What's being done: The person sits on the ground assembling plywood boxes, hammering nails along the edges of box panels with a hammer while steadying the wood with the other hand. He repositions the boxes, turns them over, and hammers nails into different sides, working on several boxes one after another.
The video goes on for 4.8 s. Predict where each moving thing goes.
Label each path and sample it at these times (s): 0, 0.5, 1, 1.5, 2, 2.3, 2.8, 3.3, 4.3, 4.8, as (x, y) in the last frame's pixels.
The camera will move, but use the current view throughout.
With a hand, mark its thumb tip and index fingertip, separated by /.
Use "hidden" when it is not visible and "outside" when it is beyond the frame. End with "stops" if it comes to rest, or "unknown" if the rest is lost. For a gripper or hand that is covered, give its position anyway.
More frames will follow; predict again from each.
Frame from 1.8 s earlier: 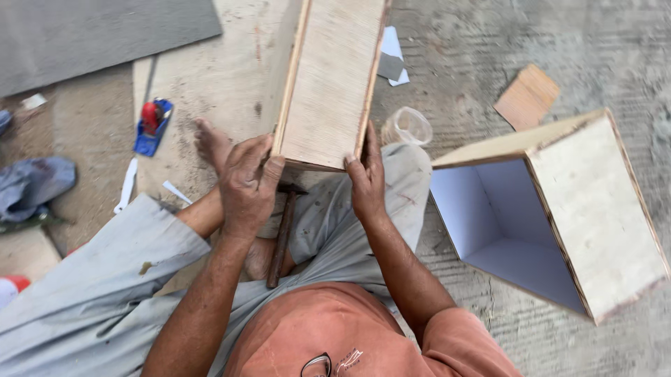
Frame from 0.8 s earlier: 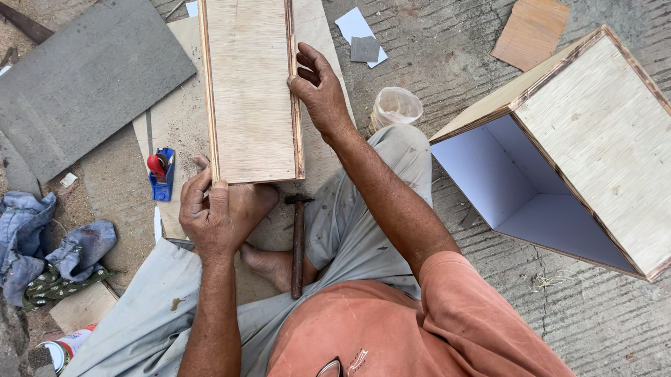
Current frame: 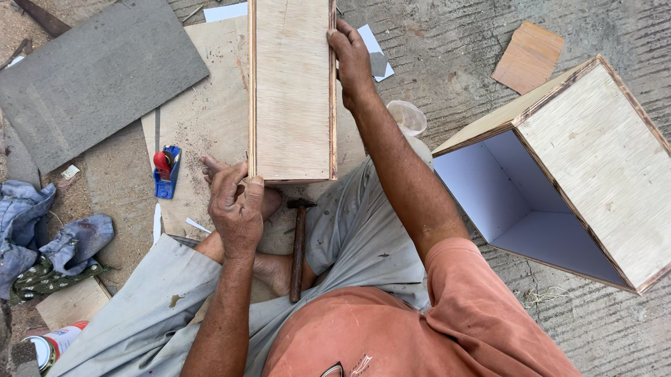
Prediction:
plywood box with black lettering: (292, 90) (307, 92) (312, 93) (248, 105) (252, 105) (251, 102) (256, 100) (258, 97) (232, 105) (226, 108)
left hand: (257, 179)/(247, 167) (275, 178)/(264, 165) (282, 179)/(273, 164) (200, 186)/(198, 171) (185, 198)/(183, 182) (183, 198)/(181, 185) (186, 200)/(180, 184) (185, 199)/(181, 184) (138, 177)/(146, 158) (127, 182)/(132, 164)
right hand: (332, 36)/(340, 24) (345, 60)/(360, 40) (355, 88)/(357, 60) (275, 118)/(299, 78) (263, 127)/(297, 83) (255, 130)/(293, 84) (263, 140)/(295, 92) (267, 140)/(302, 88) (234, 192)/(224, 134) (234, 194)/(220, 142)

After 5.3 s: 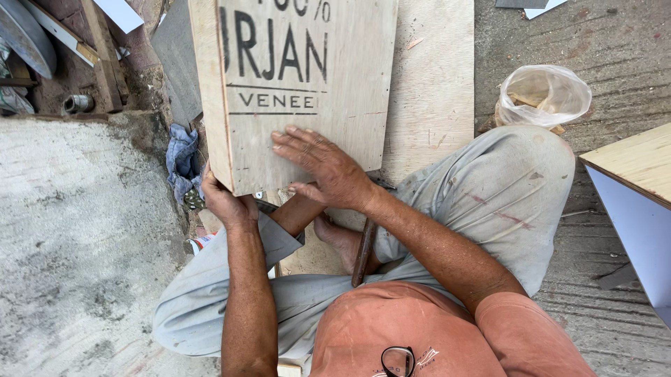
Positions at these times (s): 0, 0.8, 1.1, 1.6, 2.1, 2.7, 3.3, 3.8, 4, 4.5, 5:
plywood box with black lettering: (294, 92) (311, 123) (302, 126) (314, 122) (350, 122) (387, 118) (411, 108) (412, 101) (361, 105) (332, 110) (363, 132)
left hand: (212, 169)/(218, 146) (271, 178)/(268, 153) (271, 174)/(268, 150) (287, 179)/(285, 157) (333, 192)/(333, 168) (351, 181)/(348, 159) (350, 154)/(351, 133) (329, 143)/(335, 141) (266, 141)/(276, 143) (229, 166)/(230, 144) (257, 146)/(242, 136)
right hand: (293, 191)/(276, 145) (340, 226)/(368, 134) (330, 186)/(366, 122) (376, 179)/(399, 121) (441, 198)/(475, 131) (469, 205)/(510, 141) (472, 205)/(502, 138) (544, 121)/(553, 90) (514, 112)/(495, 98) (456, 129)/(419, 118) (458, 141)/(425, 120)

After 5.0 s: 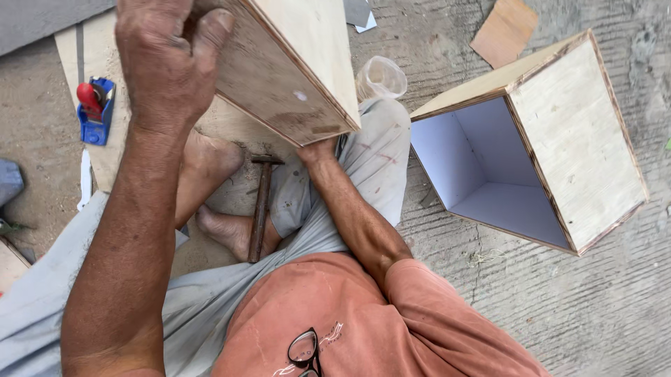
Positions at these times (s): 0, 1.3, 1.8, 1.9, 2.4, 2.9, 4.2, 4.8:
plywood box with black lettering: (285, 65) (268, 68) (267, 93) (266, 93) (264, 91) (263, 63) outside outside
wooden-handled hammer: (261, 206) (261, 206) (261, 206) (261, 206) (261, 206) (261, 206) (261, 184) (257, 175)
clear plastic bag of nails: (381, 80) (381, 80) (381, 80) (381, 80) (381, 80) (381, 80) (366, 76) (349, 51)
left hand: (225, 14)/outside (245, 127)/(251, 110) (234, 112)/(239, 92) (234, 113)/(238, 94) (235, 117)/(250, 100) (233, 142)/(223, 109) (265, 221)/(251, 198) (262, 210)/(254, 193)
right hand: (340, 101)/(308, 89) (288, 127)/(272, 124) (305, 128)/(297, 130) (330, 119)/(330, 114) (280, 30)/(295, 47) (303, 33)/outside (362, 89)/(364, 83) (340, 62)/(344, 57)

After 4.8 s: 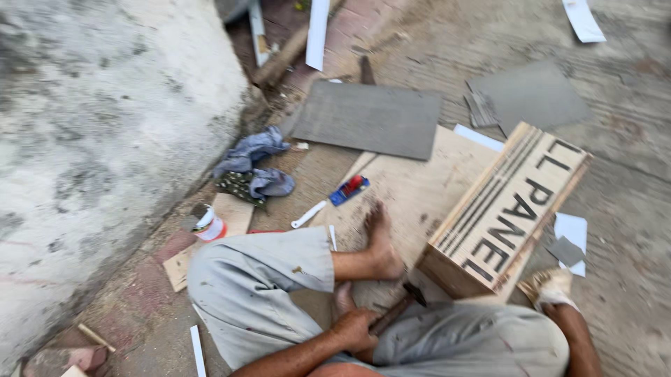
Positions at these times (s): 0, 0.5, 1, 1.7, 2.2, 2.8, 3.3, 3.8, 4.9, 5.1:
wooden-handled hammer: (394, 311) (395, 301) (398, 295) (391, 315) (390, 316) (391, 320) (392, 323) (389, 326) (370, 296) (369, 295)
clear plastic bag of nails: (548, 289) (545, 278) (550, 284) (556, 291) (558, 294) (560, 299) (570, 314) stops
small metal nail: hidden hidden hidden hidden hidden hidden (497, 350) (480, 349) (458, 269) (456, 271)
left hand: (375, 340)/(380, 321) (379, 325)/(383, 313) (370, 318)/(376, 304) (370, 343)/(375, 320) (368, 345)/(374, 319) (370, 348)/(376, 322) (371, 353)/(374, 325) (370, 354)/(374, 323) (346, 363)/(348, 303) (347, 361)/(350, 302)
right hand: (533, 290)/(539, 289) (536, 265)/(540, 267) unknown

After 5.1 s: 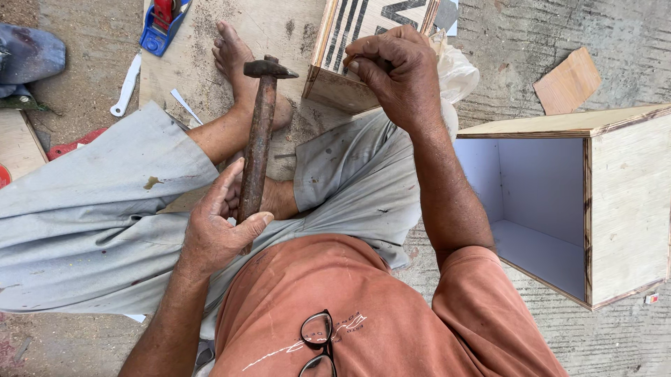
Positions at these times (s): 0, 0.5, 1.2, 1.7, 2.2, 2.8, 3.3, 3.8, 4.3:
wooden-handled hammer: (258, 142) (257, 138) (265, 131) (285, 111) (298, 93) (293, 101) (294, 112) (273, 105) (155, 38)
left hand: (269, 219)/(241, 161) (267, 219)/(238, 161) (272, 216)/(245, 155) (261, 196)/(259, 139) (269, 191)/(257, 120) (257, 183)/(252, 125) (252, 179)/(246, 121) (233, 188)/(231, 131) (197, 198)/(182, 130)
right hand: (350, 63)/(352, 51) (348, 64)/(350, 52) (347, 66)/(349, 55) (342, 67)/(356, 19) (339, 71)/(361, 18) (373, 62)/(381, 18) (366, 66)/(374, 20) (363, 66)/(372, 20) (360, 69)/(367, 22)

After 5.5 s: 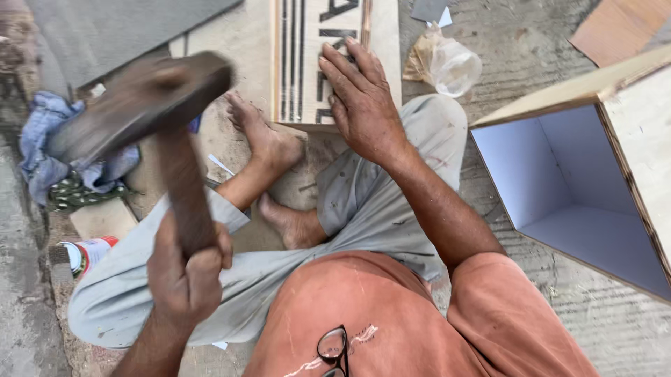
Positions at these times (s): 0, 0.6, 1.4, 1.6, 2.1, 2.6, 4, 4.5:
wooden-handled hammer: (176, 157) (240, 163) (307, 196) stops
clear plastic bag of nails: (442, 63) (442, 63) (435, 54) (435, 58) (440, 56) (422, 67) stops
small metal nail: hidden hidden hidden hidden hidden (436, 91) (338, 111) hidden
left hand: (217, 234)/(213, 202) (232, 216)/(220, 191) (309, 225)/(303, 212) (309, 228)/(304, 217) (310, 227)/(306, 218) stops
right hand: (332, 98)/(322, 60) (330, 99)/(322, 61) (424, 57)/(422, 51) (426, 65)/(424, 53) (441, 56)/(444, 54) (444, 91)/(447, 82) (340, 113)/(341, 106) (343, 103)/(348, 106)

